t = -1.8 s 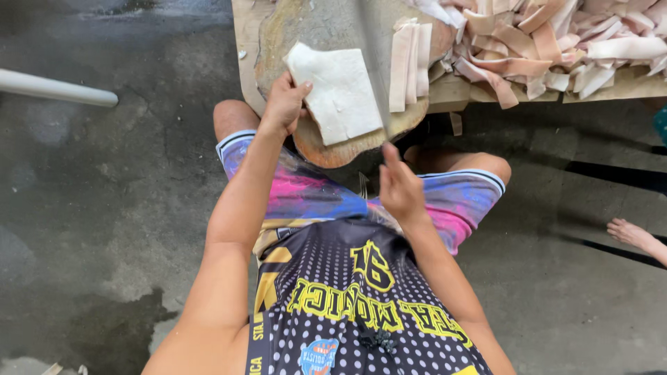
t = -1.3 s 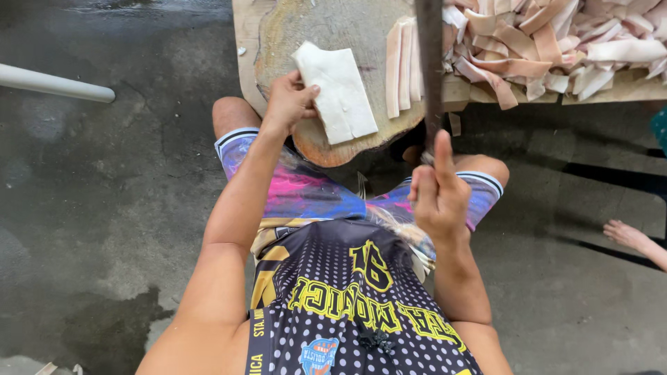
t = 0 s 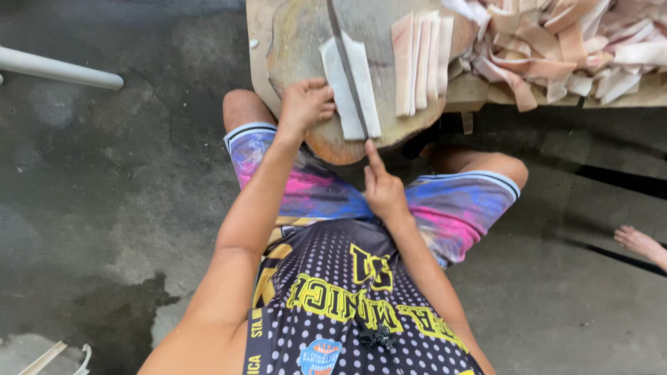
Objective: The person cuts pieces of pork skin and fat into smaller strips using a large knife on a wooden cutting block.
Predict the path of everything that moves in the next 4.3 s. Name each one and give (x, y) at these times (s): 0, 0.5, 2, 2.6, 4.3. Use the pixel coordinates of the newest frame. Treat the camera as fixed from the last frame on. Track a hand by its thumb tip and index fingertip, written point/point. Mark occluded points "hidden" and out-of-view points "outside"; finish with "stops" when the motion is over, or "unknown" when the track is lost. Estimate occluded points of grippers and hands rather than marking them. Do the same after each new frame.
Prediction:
large knife: (351, 83) (370, 91) (481, 105) (506, 105) (433, 109)
white slab of pork fat: (349, 87) (359, 90) (387, 97) (373, 77) hidden
bunch of long pork skin strips: (421, 60) (421, 60) (421, 60) (396, 79) hidden
left hand: (330, 89)/(329, 87) (364, 88)/(346, 75) (369, 119)/(413, 88) (386, 100)/(413, 83) outside
right hand: (368, 174)/(372, 146) (384, 179)/(391, 151) (459, 185)/(477, 159) (467, 185)/(485, 164) (425, 186)/(440, 160)

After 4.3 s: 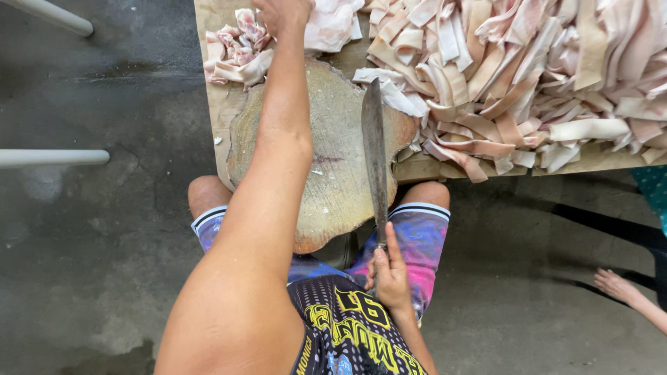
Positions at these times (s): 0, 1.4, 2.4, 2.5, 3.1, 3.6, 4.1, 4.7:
large knife: (378, 177) (367, 177) (323, 169) (326, 168) (331, 182) (408, 219) (376, 173) (333, 170)
triangular slab of pork skin: (328, 23) hidden (304, 176) (306, 178) (304, 184) (309, 169) (308, 175) (302, 173)
right hand: (379, 252)/(391, 224) (372, 239)/(382, 212) (335, 242)/(340, 218) (338, 242)/(343, 217) (345, 242)/(349, 217) (364, 300)/(377, 308) (375, 252)/(388, 224) (350, 244)/(357, 216)

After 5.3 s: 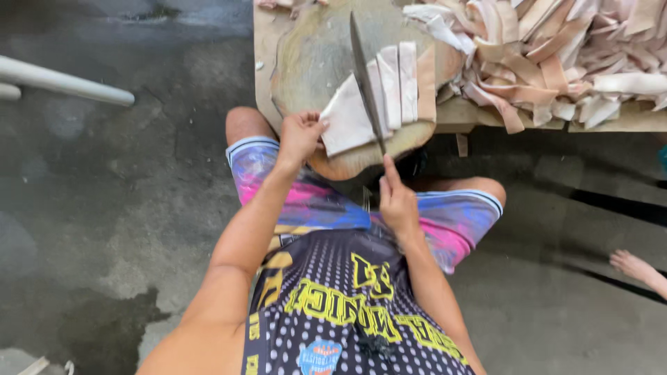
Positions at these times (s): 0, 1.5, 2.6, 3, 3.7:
large knife: (370, 102) (350, 104) (523, 110) (485, 97) (485, 101)
triangular slab of pork skin: (349, 118) (346, 107) (379, 100) hidden hidden
bunch of pale pink pork skin strips: (404, 85) (404, 85) (422, 72) (399, 71) hidden
left hand: (323, 117)/(322, 113) (312, 112)/(312, 105) (354, 101)/(433, 109) (388, 89)/(399, 81) outside
right hand: (378, 171)/(383, 143) (366, 177)/(368, 151) (477, 182)/(497, 163) (460, 167)/(478, 146) (473, 164)/(484, 144)

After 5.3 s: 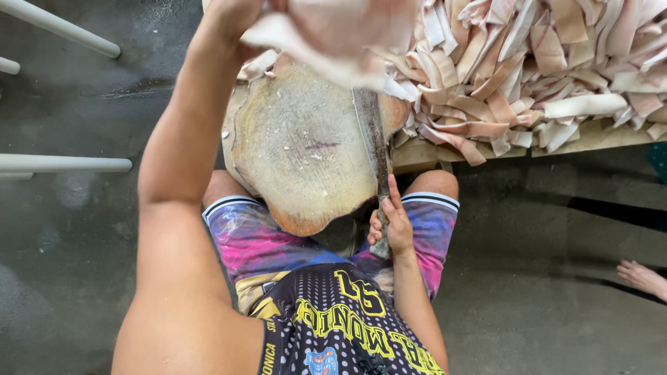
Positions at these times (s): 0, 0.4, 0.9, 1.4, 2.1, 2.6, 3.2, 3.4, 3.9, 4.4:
large knife: (376, 151) (373, 146) (332, 150) (312, 148) (323, 138) (305, 153) (385, 166) (301, 153) (332, 133) (299, 143)
red-stained slab of pork skin: (333, 40) (300, 156) (292, 168) (283, 167) (273, 168) (284, 165) (280, 149) (278, 158) (219, 158) (273, 170)
bunch of red-tinged pork skin strips: hidden hidden hidden hidden (294, 151) (294, 151) (294, 151) (294, 151) (309, 143) (272, 139)
left hand: outside (258, 127)/(265, 129) (258, 161)/(265, 142) (250, 159)/(258, 147) (252, 162)/(258, 147) (264, 159)/(266, 144) (253, 142)/(254, 132) (254, 137)/(255, 128) (202, 142)/(207, 126) (249, 174)/(242, 160)
right hand: (386, 203)/(392, 178) (380, 204)/(390, 179) (345, 227)/(351, 200) (337, 224)/(341, 193) (346, 209)/(348, 181) (329, 225)/(326, 202) (338, 256)/(347, 236) (328, 217)/(325, 191) (360, 209)/(362, 185) (332, 217)/(329, 194)

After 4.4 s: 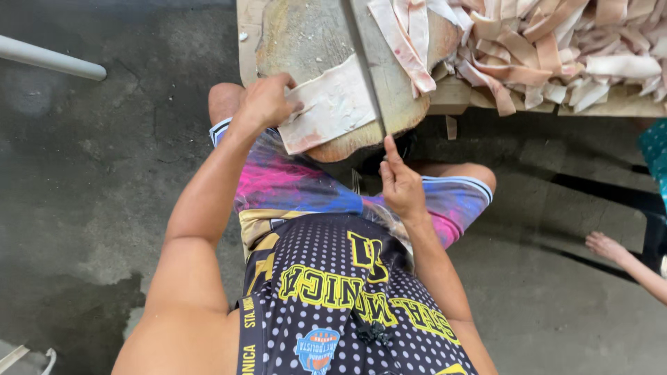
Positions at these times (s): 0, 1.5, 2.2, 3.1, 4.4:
large knife: (369, 78) (357, 75) (377, 82) (365, 89) (339, 96)
left hand: (297, 105)/(290, 89) (298, 100)/(300, 97) (312, 99)/(315, 95) (305, 101)/(303, 95) (312, 130)/(308, 123)
right hand: (383, 165)/(389, 139) (374, 153)/(377, 128) (387, 166)/(396, 140) (379, 177)/(387, 148) (358, 176)/(363, 149)

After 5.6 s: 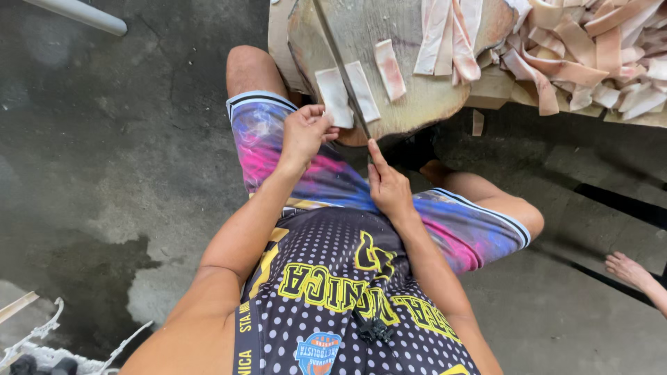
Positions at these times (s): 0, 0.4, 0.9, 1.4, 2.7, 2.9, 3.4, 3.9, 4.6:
large knife: (346, 81) (388, 79) (415, 80) (346, 83) (364, 81) (359, 84) (361, 103) (404, 97) (353, 84)
red-stained slab of pork skin: (335, 98) (330, 114) (348, 96) (348, 96) (354, 95) (341, 93) (311, 72) (364, 81) (343, 98)
short pink pork skin strip: (390, 70) (399, 85) (400, 77) (400, 77) (400, 77) (400, 77) (400, 77) (426, 66) (412, 63)
left hand: (331, 118)/(331, 114) (320, 119)/(326, 113) (309, 89)/(309, 74) (300, 113)/(296, 106) (358, 106)/(351, 87) (342, 91)/(341, 86) (325, 76)/(318, 55) (369, 99)/(367, 54) (323, 112)/(319, 101)
right hand: (372, 171)/(375, 143) (399, 160)/(406, 134) (407, 178)/(422, 149) (383, 180)/(383, 154) (390, 167)/(394, 138) (392, 170)/(395, 140) (402, 184)/(405, 156) (404, 164)/(416, 139) (373, 168)/(378, 140)

